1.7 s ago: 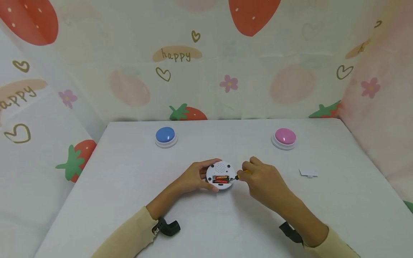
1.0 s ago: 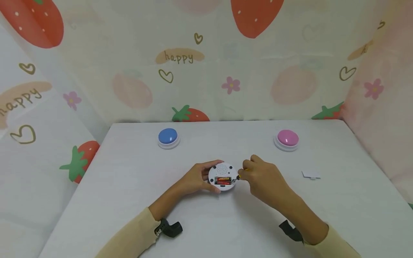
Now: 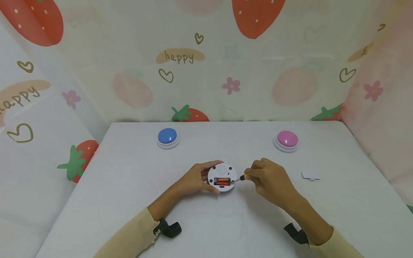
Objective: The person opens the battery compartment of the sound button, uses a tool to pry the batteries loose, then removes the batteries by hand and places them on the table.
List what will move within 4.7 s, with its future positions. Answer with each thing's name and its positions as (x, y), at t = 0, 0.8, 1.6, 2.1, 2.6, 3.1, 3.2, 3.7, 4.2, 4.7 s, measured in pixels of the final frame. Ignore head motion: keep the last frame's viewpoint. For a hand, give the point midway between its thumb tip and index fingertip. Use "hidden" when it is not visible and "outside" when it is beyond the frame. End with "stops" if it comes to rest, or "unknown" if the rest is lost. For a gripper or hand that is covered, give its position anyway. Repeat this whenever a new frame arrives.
yellow-handled screwdriver: (245, 177) (246, 177) (246, 177) (246, 176) (248, 175) (247, 175) (248, 175) (247, 181) (235, 201) (225, 209)
right hand: (242, 173) (243, 174) (242, 174) (243, 173) (244, 173) (244, 172) (245, 172) (243, 178) (233, 198) (224, 205)

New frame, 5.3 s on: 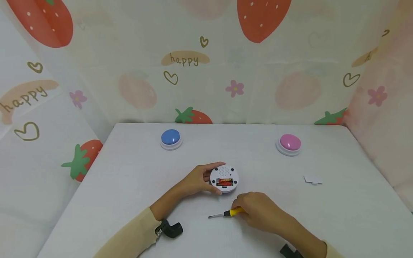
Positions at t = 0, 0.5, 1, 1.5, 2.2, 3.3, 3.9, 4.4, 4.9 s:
red and black AAA battery: (225, 181) (225, 181) (225, 181) (225, 181) (225, 180) (234, 177) (255, 174) (271, 167) (277, 166)
right hand: (231, 208) (232, 209) (233, 208) (230, 179) (228, 179) (234, 176) (254, 172) (269, 165) (275, 163)

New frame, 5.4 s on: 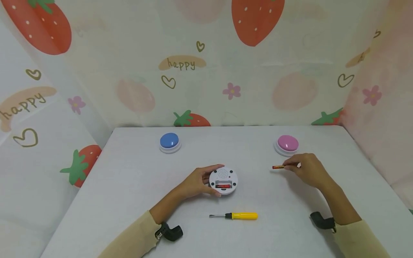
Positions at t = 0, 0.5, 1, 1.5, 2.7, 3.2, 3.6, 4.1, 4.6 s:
right hand: (277, 164) (278, 165) (278, 168) (278, 169) (247, 170) (236, 175) (228, 180) (226, 184) (224, 184)

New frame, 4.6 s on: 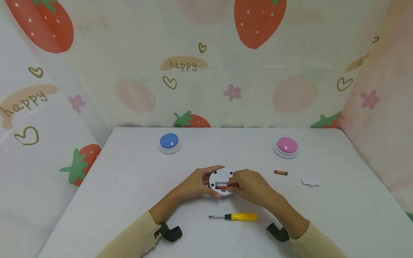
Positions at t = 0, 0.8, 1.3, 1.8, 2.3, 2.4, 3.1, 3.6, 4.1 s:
red and black AAA battery: (223, 188) (223, 187) (223, 185) (233, 178) (251, 180) (254, 180) (272, 180) (279, 179) (281, 177)
right hand: (224, 185) (224, 183) (225, 181) (234, 177) (250, 179) (254, 179) (271, 178) (276, 176) (279, 176)

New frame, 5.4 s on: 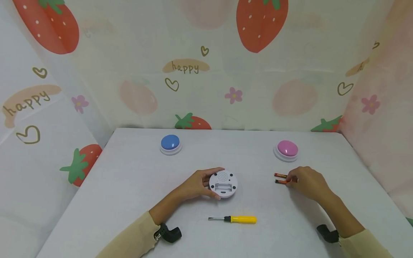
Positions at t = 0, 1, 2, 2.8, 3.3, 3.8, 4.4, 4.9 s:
round white sound button with open battery compartment: (223, 183) (223, 184) (225, 184) (226, 181) (227, 181) (228, 164) (227, 144) (227, 139)
left hand: (219, 179) (219, 179) (217, 179) (217, 176) (217, 175) (218, 160) (218, 142) (218, 138)
right hand: (279, 181) (251, 179) (230, 181) (230, 179) (230, 178) (231, 164) (230, 144) (230, 139)

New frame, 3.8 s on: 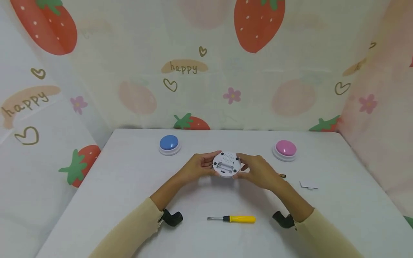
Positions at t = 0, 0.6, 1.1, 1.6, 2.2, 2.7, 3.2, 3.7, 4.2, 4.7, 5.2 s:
round white sound button with open battery compartment: (226, 164) (226, 144) stops
blue sound button with white base: (169, 144) (169, 144) (169, 144) (169, 144) (169, 144) (169, 144) (169, 144) (169, 144) (169, 145) (170, 146) (179, 150)
left hand: (217, 160) (216, 142) (217, 138) (218, 140) (217, 140) (204, 135) (179, 133) (167, 141) (167, 144) (168, 145) (175, 149)
right hand: (230, 164) (229, 144) (228, 140) (228, 141) (228, 141) (230, 132) (204, 134) (183, 146) (175, 148) (176, 148) (185, 150)

